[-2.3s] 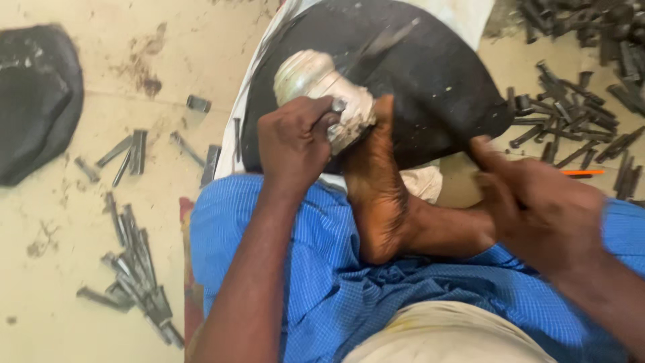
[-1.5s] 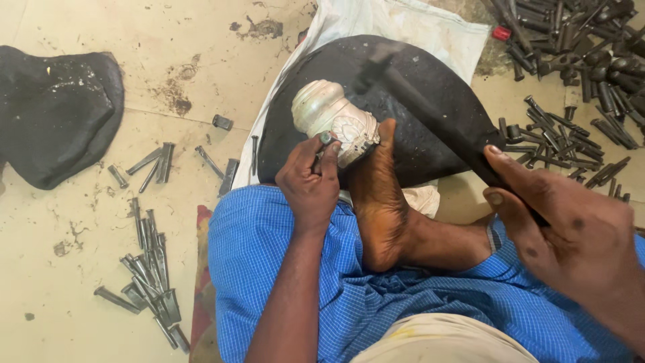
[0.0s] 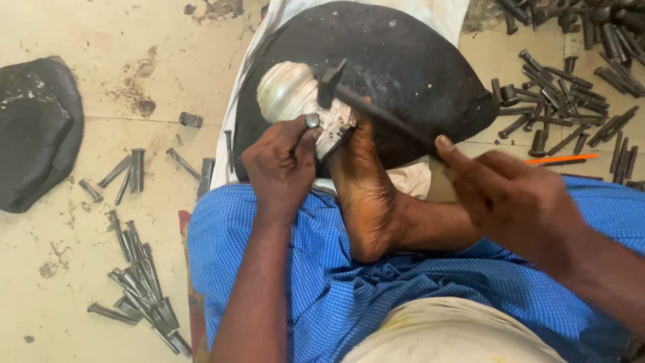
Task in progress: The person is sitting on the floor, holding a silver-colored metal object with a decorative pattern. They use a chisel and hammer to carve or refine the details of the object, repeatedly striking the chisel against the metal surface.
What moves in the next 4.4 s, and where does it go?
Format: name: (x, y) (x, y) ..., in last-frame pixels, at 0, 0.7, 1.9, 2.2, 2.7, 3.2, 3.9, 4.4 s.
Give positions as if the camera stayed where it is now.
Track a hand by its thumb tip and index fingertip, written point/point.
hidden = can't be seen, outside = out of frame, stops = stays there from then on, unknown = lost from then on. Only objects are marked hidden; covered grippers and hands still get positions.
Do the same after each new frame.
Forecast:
embossed silver vessel: (304, 106) (304, 106) (304, 106) (310, 118) (327, 122) (328, 131) (305, 117) (298, 116)
small steel chisel: (311, 124) (321, 123) (207, 105) (232, 73) (267, 79) (254, 72) (269, 108) (305, 101)
dark long-handled hammer: (398, 125) (451, 118) (451, 160) (450, 179) (468, 188) (481, 193) (437, 156) (460, 144)
left hand: (314, 128)/(308, 119) (319, 129)/(317, 118) (213, 105)/(208, 99) (240, 72)/(248, 73) (268, 67)/(274, 78) (262, 73)/(266, 73) (287, 115)/(277, 94) (313, 107)/(309, 92)
right hand: (467, 185)/(452, 147) (480, 180)/(485, 150) (477, 207)/(471, 184) (471, 217)/(467, 201) (494, 225)/(493, 205) (496, 223)/(498, 205) (449, 188)/(447, 182) (471, 200)/(468, 163)

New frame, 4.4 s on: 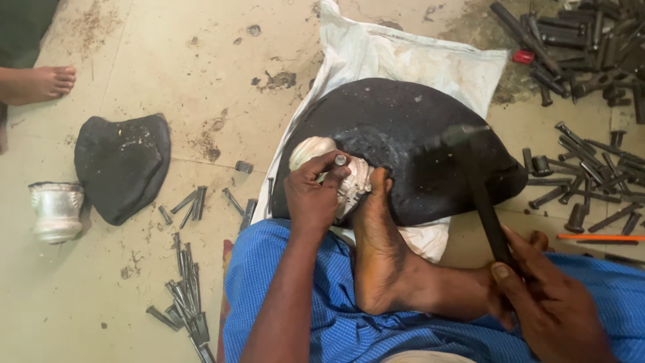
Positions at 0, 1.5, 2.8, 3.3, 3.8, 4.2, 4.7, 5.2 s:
small steel chisel: (339, 163) (348, 157) (344, 170) (346, 174) (348, 175) (347, 184) (323, 173) (343, 169)
dark long-handled hammer: (488, 212) (470, 178) (429, 204) (441, 189) (408, 206) (423, 198) (486, 188) (480, 156)
left hand: (346, 169)/(343, 156) (351, 164)/(348, 152) (350, 172)/(344, 163) (348, 175)/(345, 167) (350, 179)/(345, 170) (349, 181)/(348, 172) (336, 175)/(334, 165) (349, 171)/(345, 163)
right hand: (496, 270)/(497, 231) (488, 224)/(480, 177) (475, 267)/(465, 232) (488, 265)/(487, 228) (481, 271)/(472, 240) (491, 271)/(483, 244) (502, 262)/(516, 222) (517, 249)/(526, 202)

